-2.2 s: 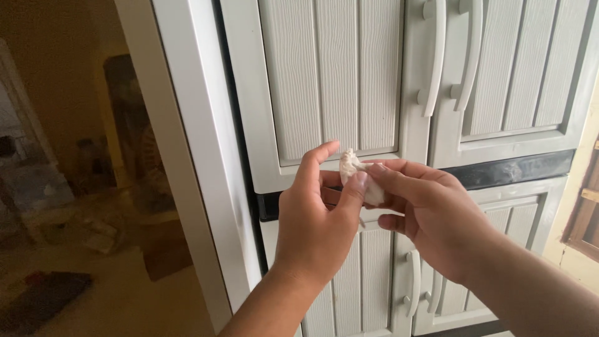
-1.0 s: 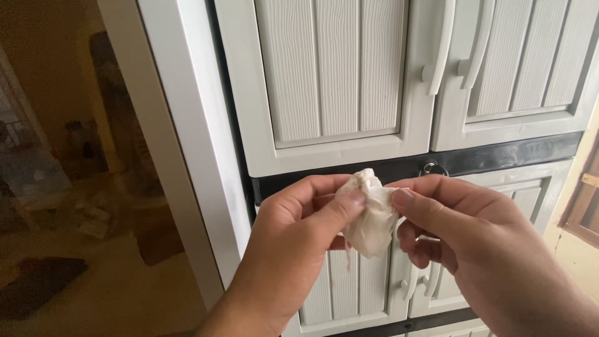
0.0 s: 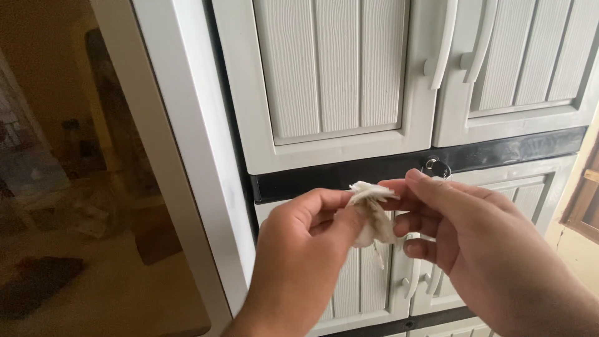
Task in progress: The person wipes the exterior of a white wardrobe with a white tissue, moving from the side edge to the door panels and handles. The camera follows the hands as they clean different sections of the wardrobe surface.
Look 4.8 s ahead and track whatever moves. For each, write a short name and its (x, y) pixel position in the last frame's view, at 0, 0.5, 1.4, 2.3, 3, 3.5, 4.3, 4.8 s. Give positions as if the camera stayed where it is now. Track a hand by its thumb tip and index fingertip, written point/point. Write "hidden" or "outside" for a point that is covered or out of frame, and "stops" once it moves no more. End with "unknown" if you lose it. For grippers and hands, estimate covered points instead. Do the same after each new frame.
white tissue: (373, 212) (360, 192) (363, 181) (337, 211) (353, 217) (360, 205) (390, 208) (331, 251)
left hand: (360, 208)/(370, 207) (348, 188)/(357, 206) (292, 178)/(321, 218) (296, 183)/(352, 190) (301, 190)/(353, 191) (287, 185)/(341, 181) (294, 201)/(335, 222) (285, 216)/(353, 220)
right hand: (421, 176)/(379, 200) (365, 220)/(378, 182) (410, 205)/(411, 180) (367, 244)/(365, 235) (392, 203)/(379, 216) (435, 198)/(409, 200) (431, 184)/(413, 201) (350, 295)/(323, 239)

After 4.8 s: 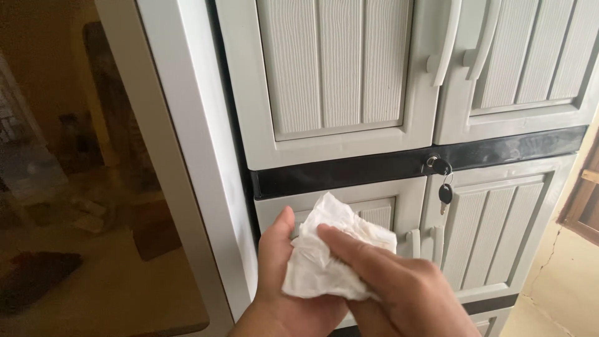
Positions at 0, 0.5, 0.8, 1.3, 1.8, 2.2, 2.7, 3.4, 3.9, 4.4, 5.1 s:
white tissue: (332, 248) (338, 228) (358, 227) (361, 230) (329, 240) (343, 224) (350, 201) (364, 197) (355, 171) (364, 177) (382, 162)
left hand: (286, 213)/(354, 217) (280, 208)/(354, 204) (273, 199)/(363, 202) (332, 224)/(357, 215) (295, 191)/(374, 208) (330, 167)/(358, 187) (336, 142)/(360, 182) (326, 182)/(336, 180) (335, 181)/(344, 181) (342, 183)/(366, 189) (331, 185)/(354, 188)
right hand: (353, 292)/(325, 236) (353, 245)/(339, 233) (364, 210)/(356, 203) (371, 224)/(363, 178) (340, 272)/(311, 203) (338, 263)/(313, 186) (386, 229)/(320, 174) (400, 192)/(379, 194) (414, 148)/(377, 144) (388, 171)/(356, 173) (409, 151)/(396, 148)

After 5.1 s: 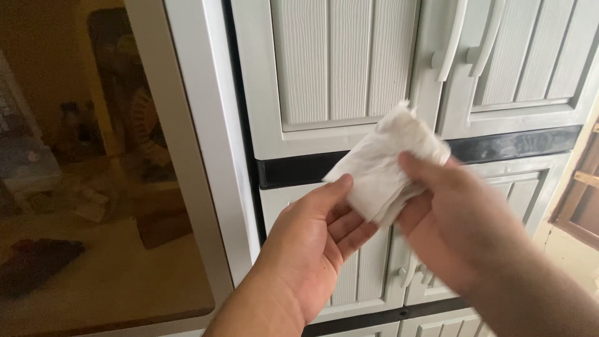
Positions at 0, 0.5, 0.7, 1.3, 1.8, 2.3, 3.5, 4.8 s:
white tissue: (388, 164) (407, 13) (373, 50) (373, 99) (367, 99) (367, 101) (372, 104) (370, 15)
left hand: (338, 185)/(360, 189) (363, 186)/(363, 174) (376, 188)/(371, 177) (333, 186)/(347, 162) (337, 160)/(339, 153) (346, 162)/(345, 150) (311, 195)/(305, 131) (307, 198)/(310, 135)
right hand: (416, 154)/(402, 151) (437, 36)/outside (394, 73)/(365, 25) (343, 149)/(352, 87) (343, 152)/(346, 91) (347, 154)/(344, 99) (342, 164)/(349, 97) (330, 80)/(340, 2)

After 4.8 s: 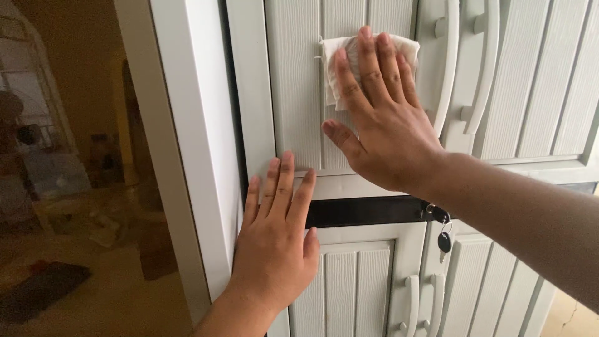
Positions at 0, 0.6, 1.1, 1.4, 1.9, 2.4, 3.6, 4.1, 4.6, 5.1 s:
white tissue: (368, 66) (357, 149) (355, 101) (356, 152) (359, 88) (385, 163) (434, 168) (442, 182) (435, 168) (423, 169)
left hand: (308, 232)/(310, 172) (294, 217)/(274, 157) (301, 219)/(281, 158) (299, 221)/(281, 158) (299, 222)/(282, 161) (308, 224)/(275, 161) (327, 226)/(308, 163) (329, 226)/(311, 165) (351, 214)/(349, 161) (384, 174)/(399, 134)
right hand: (331, 122)/(340, 55) (329, 205)/(335, 144) (317, 158)/(333, 93) (327, 208)/(332, 148) (332, 137)/(336, 76) (356, 214)/(364, 157) (402, 210)/(419, 154) (405, 223)/(422, 168) (397, 211)/(416, 153) (385, 228)/(404, 166)

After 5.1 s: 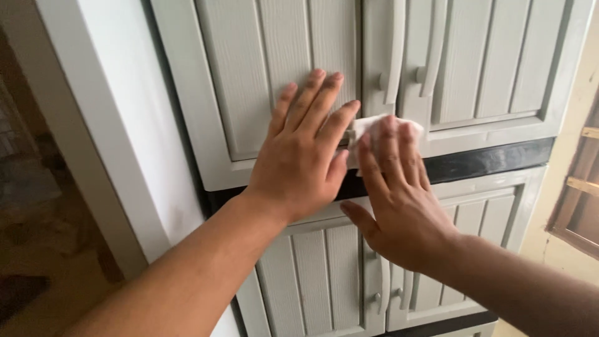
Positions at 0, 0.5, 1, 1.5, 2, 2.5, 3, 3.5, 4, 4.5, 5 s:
white tissue: (384, 139) (408, 133) (389, 130) (389, 114) (396, 134) (405, 128) (396, 131) (380, 97) (382, 36) outside (379, 41)
left hand: (340, 148)/(353, 103) (330, 151)/(346, 114) (334, 152)/(349, 116) (333, 153)/(347, 117) (333, 154)/(347, 117) (330, 155)/(346, 118) (331, 160)/(345, 122) (331, 164)/(342, 122) (328, 150)/(340, 108) (317, 144)/(323, 92) (312, 142)/(313, 84)
right hand: (348, 203)/(364, 137) (371, 180)/(393, 121) (350, 190)/(368, 127) (347, 177)/(368, 111) (361, 197)/(381, 136) (366, 192)/(381, 128) (366, 195)/(391, 133) (351, 176)/(376, 108) (345, 129)/(376, 45) (345, 85)/outside (349, 135)/(374, 55)

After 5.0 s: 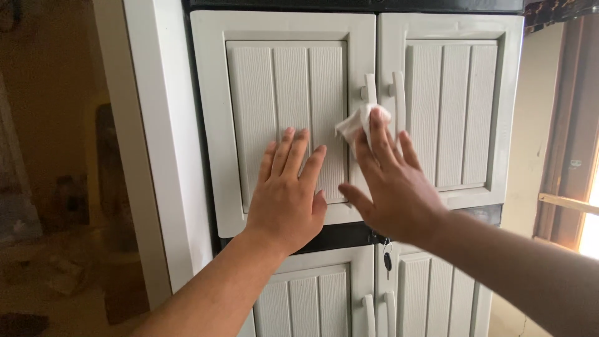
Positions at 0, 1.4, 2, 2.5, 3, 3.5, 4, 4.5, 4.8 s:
white tissue: (363, 123) (368, 136) (364, 120) (380, 148) (424, 128) (393, 150) (391, 87) (394, 150) (398, 122)
left hand: (316, 191)/(318, 149) (331, 178)/(341, 144) (330, 180)/(336, 129) (351, 182)/(360, 134) (366, 179)/(367, 116) (367, 177)/(360, 109) (361, 178)/(356, 114) (361, 182)/(352, 121) (358, 186)/(355, 127)
right hand: (344, 187)/(360, 131) (350, 201)/(362, 142) (358, 191)/(361, 129) (378, 218)/(384, 153) (408, 198)/(429, 128) (384, 215)/(388, 159) (377, 140)/(388, 91) (384, 212)/(388, 156) (383, 181)/(390, 126)

